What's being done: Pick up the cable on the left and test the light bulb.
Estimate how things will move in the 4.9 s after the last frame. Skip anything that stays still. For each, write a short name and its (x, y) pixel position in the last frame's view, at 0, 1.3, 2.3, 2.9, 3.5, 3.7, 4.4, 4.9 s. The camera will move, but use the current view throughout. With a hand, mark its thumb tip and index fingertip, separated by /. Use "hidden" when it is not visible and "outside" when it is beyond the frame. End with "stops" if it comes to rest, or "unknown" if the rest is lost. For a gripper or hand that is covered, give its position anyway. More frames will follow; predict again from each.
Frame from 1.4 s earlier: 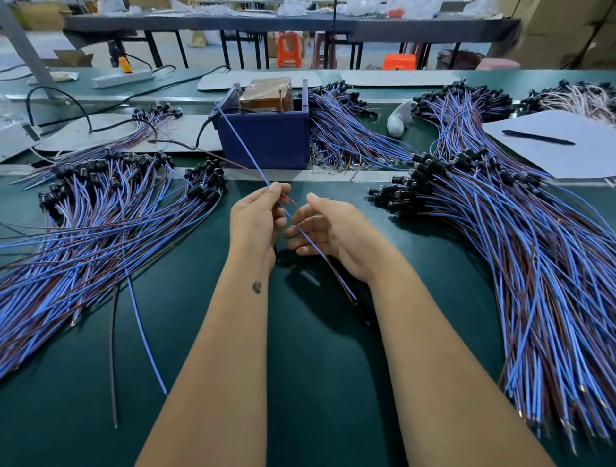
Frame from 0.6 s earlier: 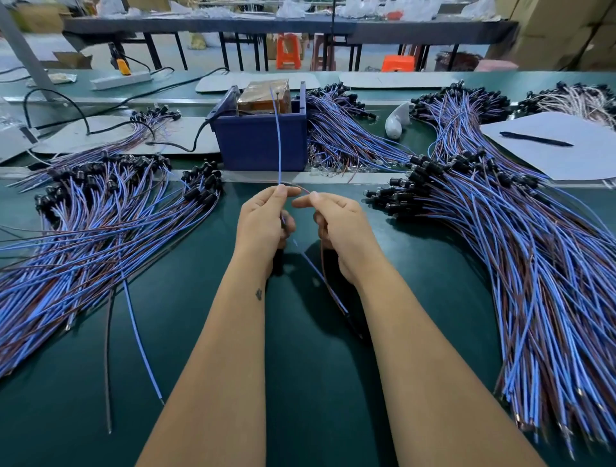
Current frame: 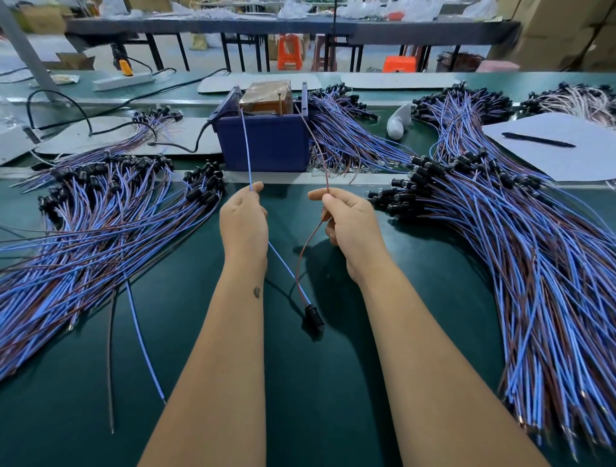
blue and brown cable with bulb socket: (271, 246) (270, 246) (283, 193) (395, 238) (535, 242) hidden hidden hidden
blue and brown cable with bulb socket: hidden hidden hidden hidden hidden hidden (180, 251) (235, 237)
blue and brown cable with bulb socket: hidden hidden hidden hidden hidden hidden (169, 260) (181, 261)
left hand: (250, 202)/(263, 186) (238, 198)/(244, 179) (267, 184)/(266, 191) (389, 249)/(397, 242) (376, 242)/(390, 236) (308, 218)/(322, 212) (240, 219)/(235, 212) (303, 180)/(313, 176)
right hand: (326, 200)/(308, 199) (322, 197)/(309, 187) (289, 203)/(285, 183) (402, 184)/(387, 199) (467, 172)/(474, 155) (349, 198)/(334, 182) (310, 220)/(296, 219) (331, 181)/(298, 188)

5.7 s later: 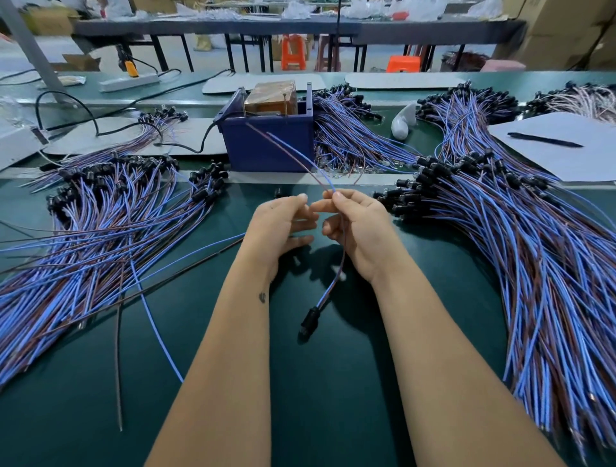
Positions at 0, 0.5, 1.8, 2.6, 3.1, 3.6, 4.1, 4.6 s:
blue and brown cable with bulb socket: (341, 214) (323, 208) (328, 233) (328, 232) (326, 232) (325, 237) stops
left hand: (303, 197)/(312, 213) (308, 202)/(318, 201) (256, 194)/(265, 192) (244, 194)/(253, 191) stops
right hand: (332, 195)/(325, 198) (323, 206)/(314, 210) (334, 201)/(321, 194) (331, 202)/(320, 196) (327, 202)/(314, 196) (324, 205)/(311, 199) (323, 206)/(309, 202) (328, 204)/(314, 200)

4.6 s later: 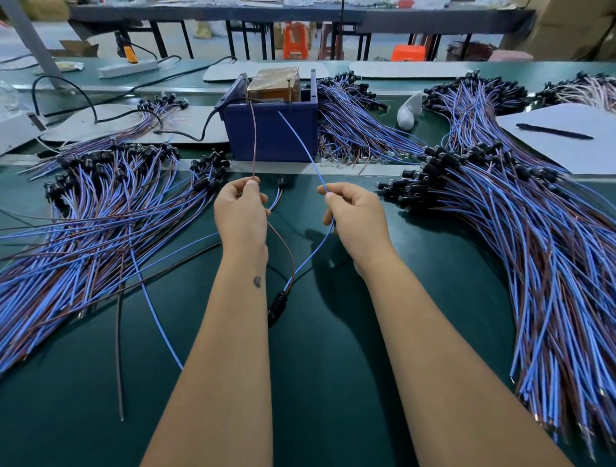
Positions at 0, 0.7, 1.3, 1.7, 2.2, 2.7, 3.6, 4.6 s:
blue and brown cable with bulb socket: (330, 228) (334, 225) (333, 223) (334, 223) (315, 217) (294, 186) (573, 246) hidden
blue and brown cable with bulb socket: (188, 251) (188, 251) (188, 251) (188, 251) (188, 251) (188, 251) (188, 251) (244, 204)
left hand: (248, 183)/(258, 180) (249, 185)/(258, 181) (239, 190)/(246, 186) (239, 190)/(246, 185) (311, 183)/(319, 189) (288, 183)/(292, 185) (362, 221)/(382, 212) (281, 203)/(292, 196)
right hand: (332, 194)/(318, 189) (337, 194)/(322, 188) (339, 193)/(326, 186) (338, 192)/(326, 186) (317, 195)/(306, 200) (331, 176)/(320, 174) (504, 172)/(524, 160) (319, 214)/(314, 212)

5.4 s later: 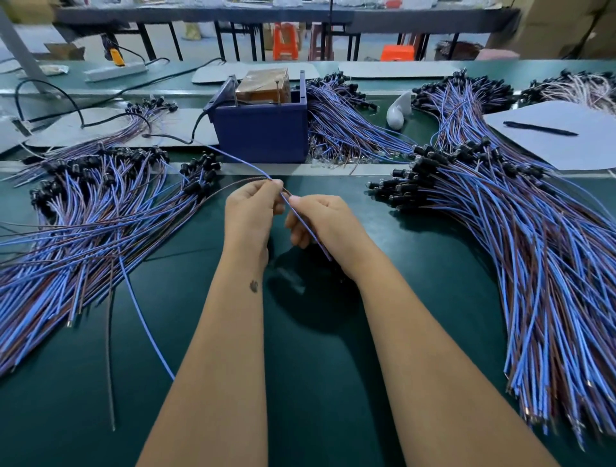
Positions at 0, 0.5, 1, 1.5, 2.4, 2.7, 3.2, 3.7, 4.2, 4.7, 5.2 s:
blue and brown cable with bulb socket: (281, 193) (285, 203) (265, 206) (259, 216) (282, 217) (260, 213) (251, 214) (252, 215) (252, 213) (251, 213) (247, 213)
left hand: (279, 184)/(283, 190) (293, 194)/(303, 196) (266, 199)/(280, 196) (249, 176)/(268, 178) (286, 174)/(303, 180) (250, 187)/(269, 179) (241, 190)/(256, 179) (240, 191)/(256, 179) (240, 189)/(257, 179) (238, 189)/(256, 178) (229, 185)/(245, 174)
right hand: (290, 200)/(290, 226) (295, 200)/(295, 209) (331, 186)/(323, 171) (322, 214)/(313, 207) (312, 199)/(298, 200) (327, 186)/(313, 180) (341, 185)/(329, 178) (340, 187)/(328, 180) (336, 183)/(323, 176) stops

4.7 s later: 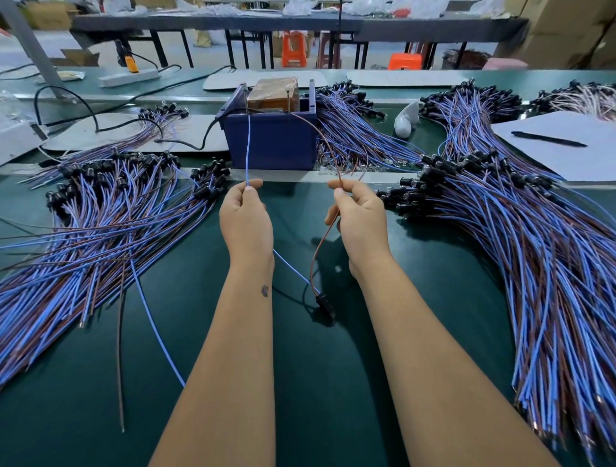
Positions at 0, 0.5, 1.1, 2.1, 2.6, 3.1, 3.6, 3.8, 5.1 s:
blue and brown cable with bulb socket: (261, 221) (256, 220) (253, 222) (256, 223) (289, 214) (327, 204) (489, 245) (557, 260) hidden
left hand: (247, 195)/(265, 185) (239, 191)/(255, 181) (236, 191)/(252, 180) (241, 193)/(259, 183) (284, 180)/(288, 186) (334, 197)/(335, 205) (429, 266)/(438, 268) (418, 255)/(427, 256) (236, 203)/(239, 198)
right hand: (340, 191)/(328, 183) (340, 192)/(328, 183) (340, 192)/(327, 185) (341, 190)/(328, 183) (314, 199)/(300, 189) (368, 179)/(350, 195) (472, 161)/(466, 187) (490, 179)/(504, 177) (314, 216)/(302, 221)

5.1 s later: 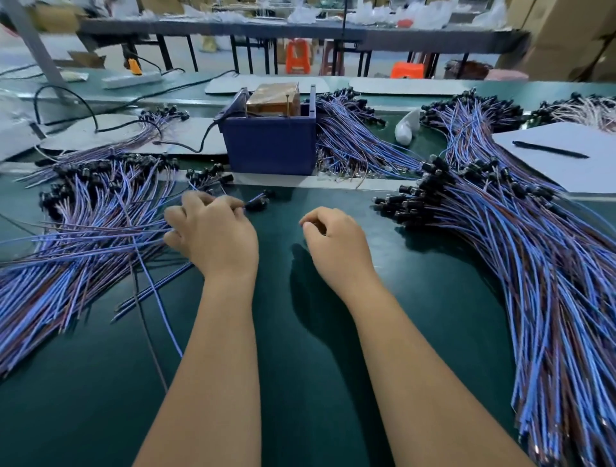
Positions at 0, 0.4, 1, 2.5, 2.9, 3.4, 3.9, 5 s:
blue and brown cable with bulb socket: (168, 229) (258, 204) (313, 220) (265, 225) (263, 223) (262, 224) (258, 225) (294, 223)
left hand: (231, 207)/(234, 203) (320, 178)/(341, 198) (288, 193)/(308, 199) (260, 206)/(276, 197) (256, 204)/(271, 192) (254, 205)/(266, 194) (248, 205)/(262, 195) (299, 197)/(313, 208)
right hand: (310, 223)/(298, 227) (339, 186)/(303, 192) (310, 217)/(302, 217) (336, 200)/(325, 197) (334, 200)/(324, 190) (328, 196)/(321, 188) (322, 196)/(313, 188) (304, 202)/(309, 200)

